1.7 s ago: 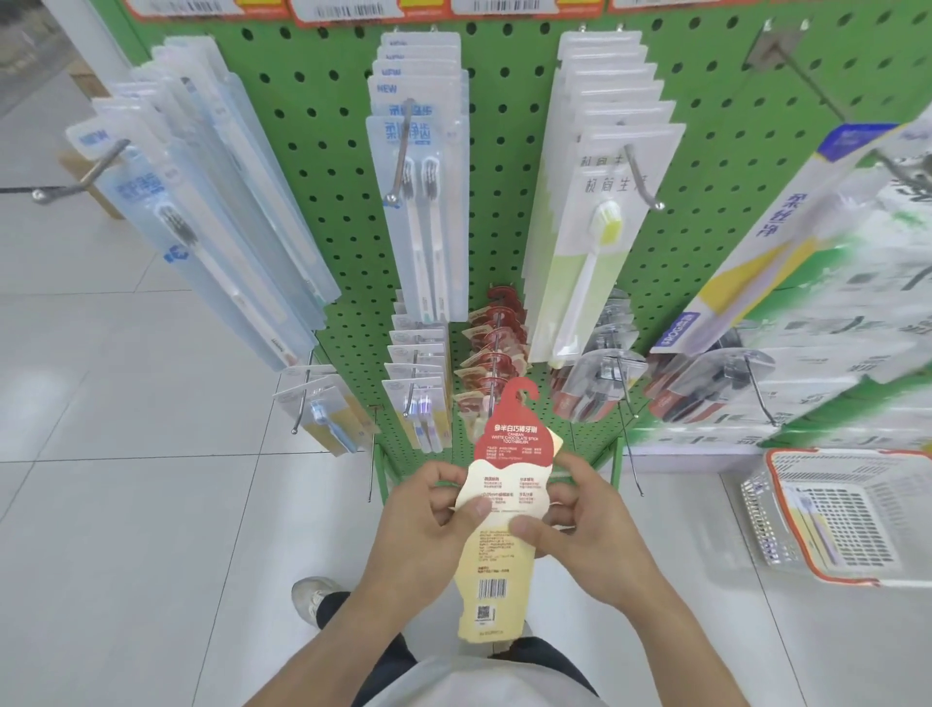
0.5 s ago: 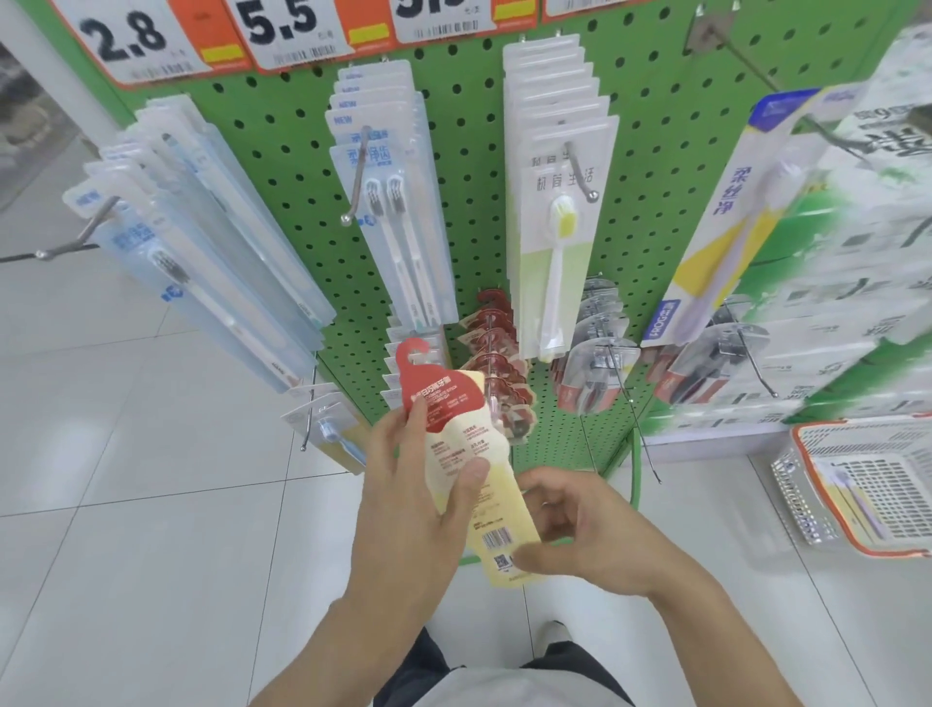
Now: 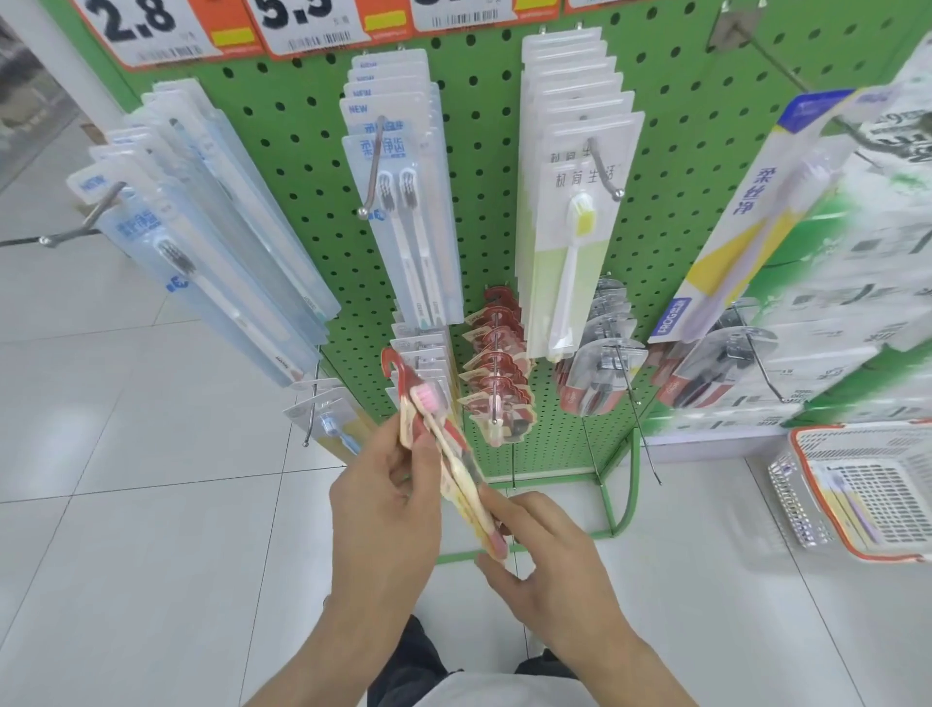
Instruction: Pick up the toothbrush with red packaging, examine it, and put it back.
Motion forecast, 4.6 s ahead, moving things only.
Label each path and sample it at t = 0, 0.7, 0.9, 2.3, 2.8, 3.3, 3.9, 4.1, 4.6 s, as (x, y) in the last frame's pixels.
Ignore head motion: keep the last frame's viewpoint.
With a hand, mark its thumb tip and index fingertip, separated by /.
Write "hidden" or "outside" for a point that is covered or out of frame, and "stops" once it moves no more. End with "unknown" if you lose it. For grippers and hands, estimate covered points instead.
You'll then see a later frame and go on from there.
red and yellow toothbrush pack: (449, 459) (511, 502) (506, 485) (505, 429) (505, 434) (509, 405) stops
red and yellow toothbrush pack: hidden hidden hidden hidden (529, 412) (582, 441) (558, 503) (559, 496) (555, 488)
left hand: (428, 432)/(452, 423) (479, 453)/(474, 416) (488, 448)/(484, 393) (482, 411)/(500, 403) (484, 406)/(499, 401) (463, 429)/(496, 384) (526, 456)/(545, 434) (522, 454)/(539, 426) (512, 450)/(518, 404)
right hand: (480, 559)/(476, 492) (529, 436)/(518, 415) (522, 434)/(507, 419) (504, 384)/(500, 388) (546, 396)/(539, 392) (613, 418)/(607, 419) (586, 444)/(582, 436) (579, 462)/(580, 437) (565, 486)/(579, 413)

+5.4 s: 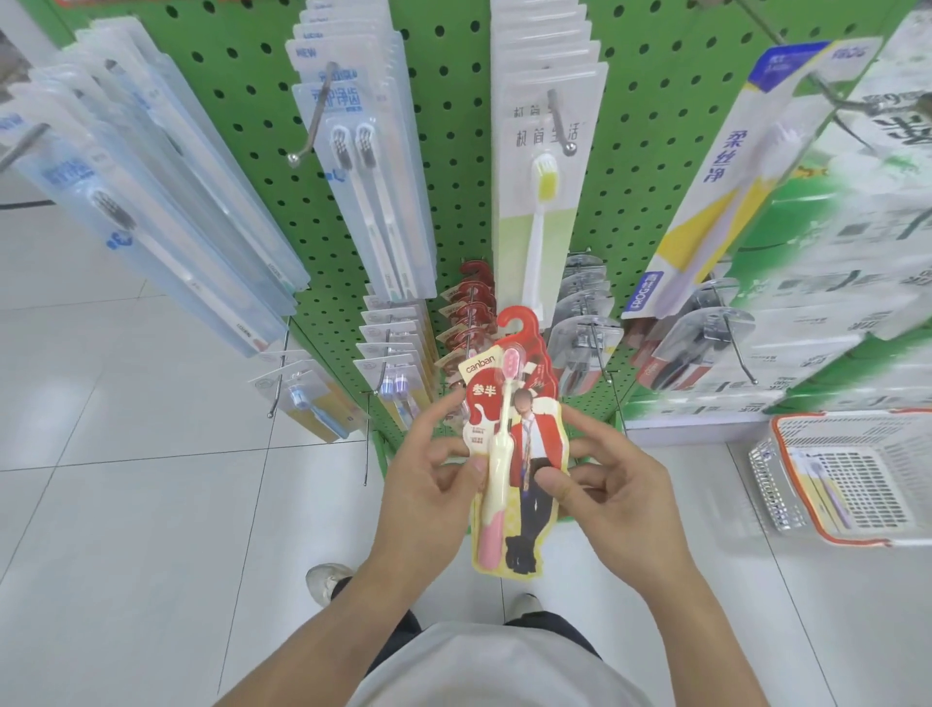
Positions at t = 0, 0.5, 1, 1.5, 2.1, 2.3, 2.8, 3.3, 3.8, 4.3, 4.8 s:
red and yellow toothbrush pack: (513, 449) (510, 424) (503, 434) (496, 433) (458, 430) (475, 450) (478, 477) (467, 463) (466, 438) (460, 448) (475, 440)
left hand: (481, 459)/(466, 392) (477, 451)/(477, 407) (467, 481)/(462, 423) (460, 480)/(443, 418) (446, 433)/(457, 415) (463, 452)/(463, 417) (465, 454)/(447, 378) (445, 450)/(452, 395) (451, 453)/(440, 394) (432, 397)/(406, 356) (486, 438)/(426, 346)
right hand: (538, 477)/(555, 406) (535, 478)/(556, 399) (529, 482)/(543, 407) (523, 484)/(532, 416) (472, 506)/(466, 476) (492, 473)/(494, 401) (487, 475)/(492, 389) (488, 495)/(507, 404) (492, 495)/(502, 408) (496, 512)/(486, 436) (509, 501)/(503, 430)

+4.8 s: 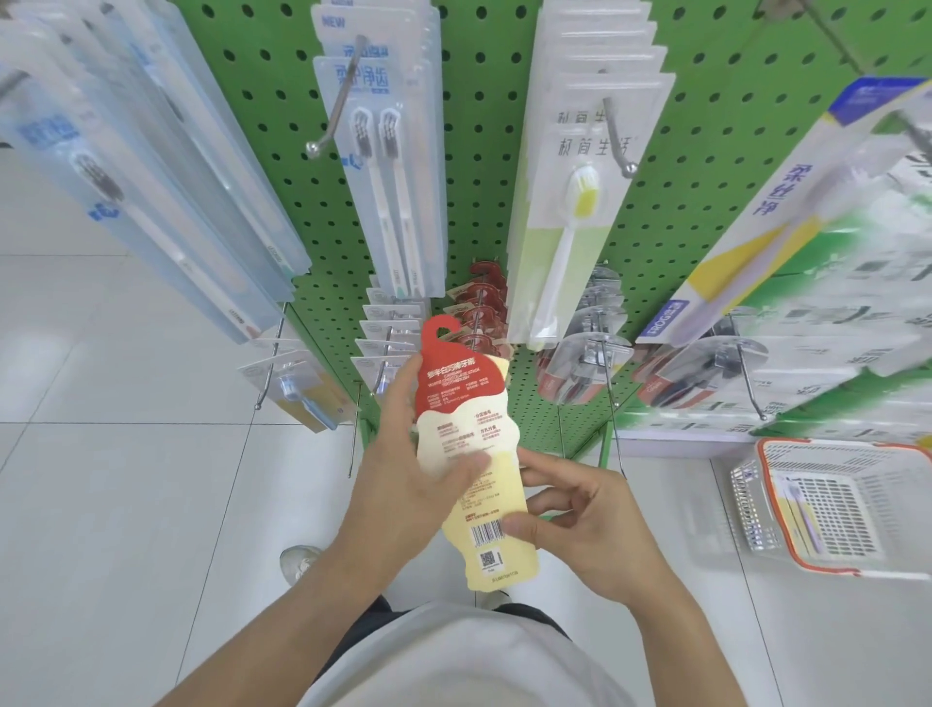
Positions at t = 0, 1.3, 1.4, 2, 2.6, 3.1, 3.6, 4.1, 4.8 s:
red and yellow toothbrush pack: (473, 455) (482, 498) (484, 492) (480, 427) (484, 428) (487, 424) (491, 419) (475, 422) (467, 420)
red and yellow toothbrush pack: hidden hidden hidden hidden hidden (491, 385) (510, 393) (554, 452) (468, 565)
left hand: (485, 454)/(432, 353) (467, 459)/(463, 440) (466, 454)/(453, 423) (472, 407)/(472, 386) (473, 399)/(469, 391) (472, 396)/(467, 392) (472, 398)/(468, 391) (470, 409)/(456, 378) (441, 505)/(436, 492)
right hand: (503, 521)/(503, 447) (503, 435)/(497, 412) (499, 434)/(494, 412) (491, 413)/(486, 422) (484, 370)/(478, 360) (488, 377)/(486, 365) (526, 388)/(522, 379) (562, 448)/(555, 442) (486, 517)/(489, 493)

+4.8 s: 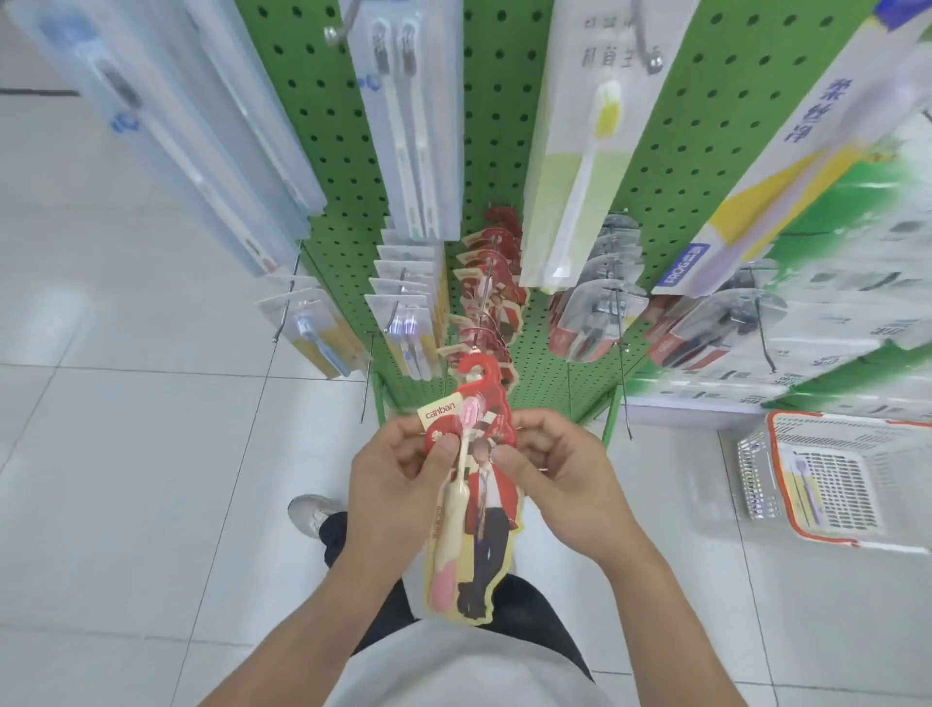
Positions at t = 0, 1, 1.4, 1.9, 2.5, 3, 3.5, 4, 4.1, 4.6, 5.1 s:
red and yellow toothbrush pack: (473, 493) (412, 558) (415, 544) (468, 487) (520, 439) (474, 466) (476, 495) (467, 506) (448, 535) (448, 513) (490, 449)
left hand: (449, 438)/(445, 425) (379, 556)/(403, 563) (373, 547)/(400, 558) (408, 510)/(425, 551) (461, 526)/(486, 475) (447, 516)/(427, 440) (444, 543)/(433, 464) (443, 529)/(420, 469) (446, 521)/(420, 445) (462, 476)/(422, 403) (492, 489)/(516, 436)
right hand: (492, 450)/(496, 428) (452, 514)/(452, 489) (437, 546)/(458, 509) (489, 493)/(510, 461) (517, 444)/(534, 427) (498, 460)/(520, 428) (513, 453)/(559, 418) (545, 452)/(552, 464) (529, 461)/(535, 471) (495, 477)/(499, 449) (485, 441)/(506, 431)

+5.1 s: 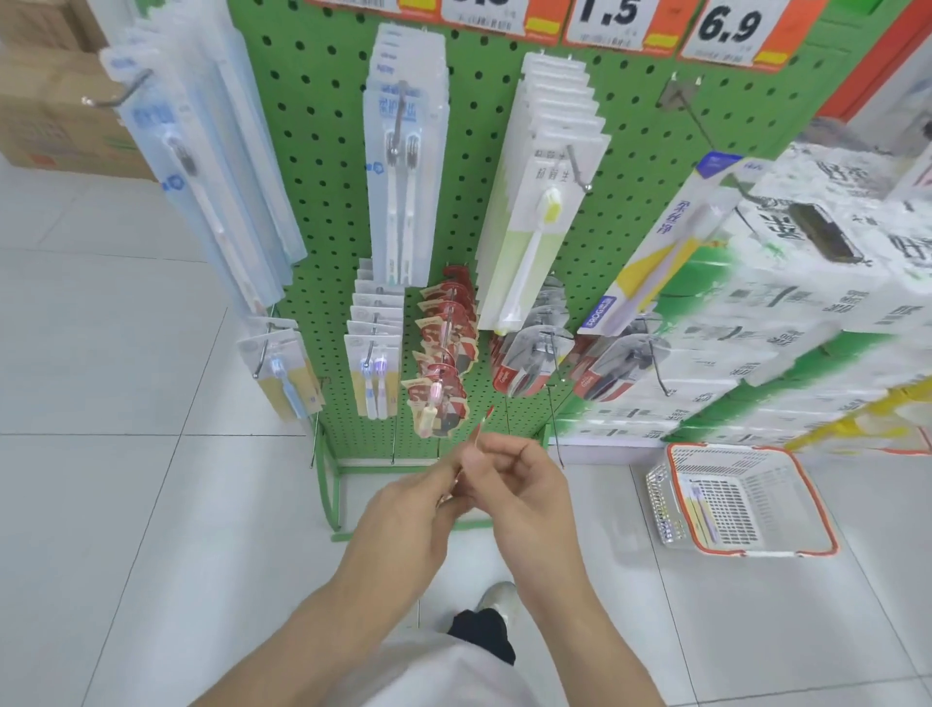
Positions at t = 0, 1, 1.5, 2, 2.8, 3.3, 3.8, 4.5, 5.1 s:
red and yellow toothbrush pack: (466, 459) (449, 437) (477, 405) (484, 399) (458, 372) (454, 366) (453, 371) (456, 384) (452, 360)
red and yellow toothbrush pack: hidden hidden hidden hidden hidden hidden hidden (474, 364) (489, 381)
left hand: (467, 496)/(486, 448) (422, 414)/(417, 379) (450, 369)/(442, 360) (442, 370)/(436, 359) (441, 362)/(442, 324) (442, 362)/(444, 334) stops
right hand: (466, 449)/(479, 443) (442, 389)/(459, 387) (445, 391)/(456, 388) (459, 398)/(461, 384) (468, 346)/(470, 335) (459, 351)/(456, 348) (471, 350)/(462, 354) (484, 354)/(475, 357) (501, 384)/(492, 385)

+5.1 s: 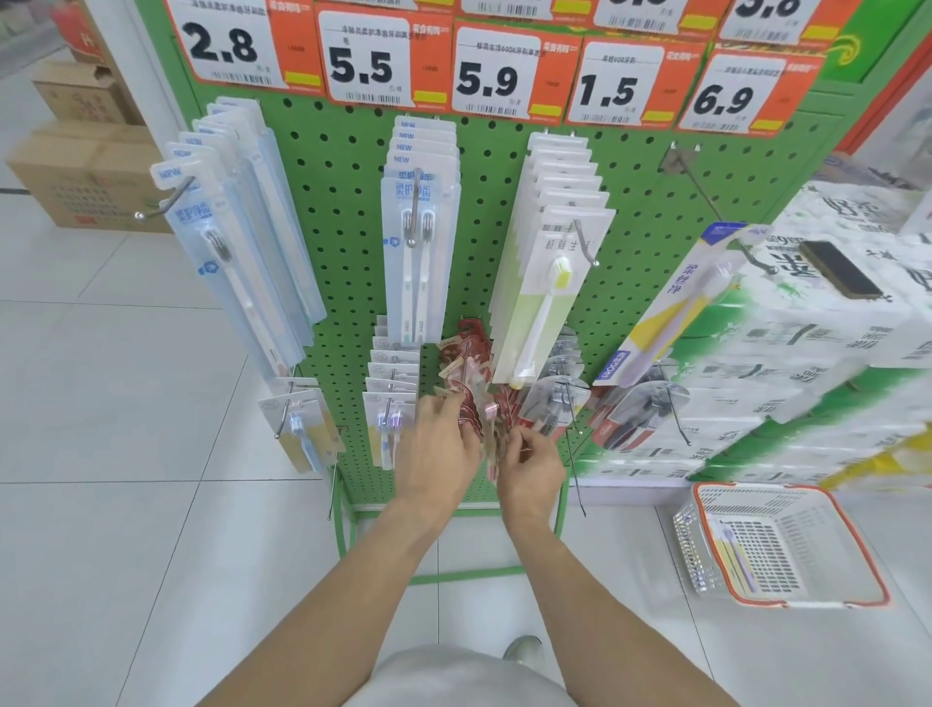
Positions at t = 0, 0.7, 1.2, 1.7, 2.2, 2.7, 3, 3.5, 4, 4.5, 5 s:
red and yellow toothbrush pack: (469, 423) (456, 441) stops
red and yellow toothbrush pack: (505, 430) (510, 533) (519, 537) (503, 533) (493, 521) (496, 510) (503, 503) (477, 522) (483, 524) (485, 545) (485, 538)
left hand: (461, 420)/(458, 392) (509, 512)/(483, 478) (507, 508)/(505, 512) (471, 537)/(477, 523) (461, 538)/(461, 514) (471, 547)/(470, 508) (479, 545)/(467, 499) (458, 474)/(447, 462) (452, 473)/(462, 463) (470, 491)/(473, 466) (459, 531)/(467, 493)
right hand: (518, 433)/(509, 434) (536, 512)/(530, 520) (543, 493)/(552, 485) (523, 509)/(530, 495) (515, 529)/(520, 486) (518, 520)/(525, 479) (522, 512)/(530, 481) (484, 556)/(495, 539) (501, 485)/(509, 459) (483, 473)/(506, 473) (528, 474)/(546, 468)

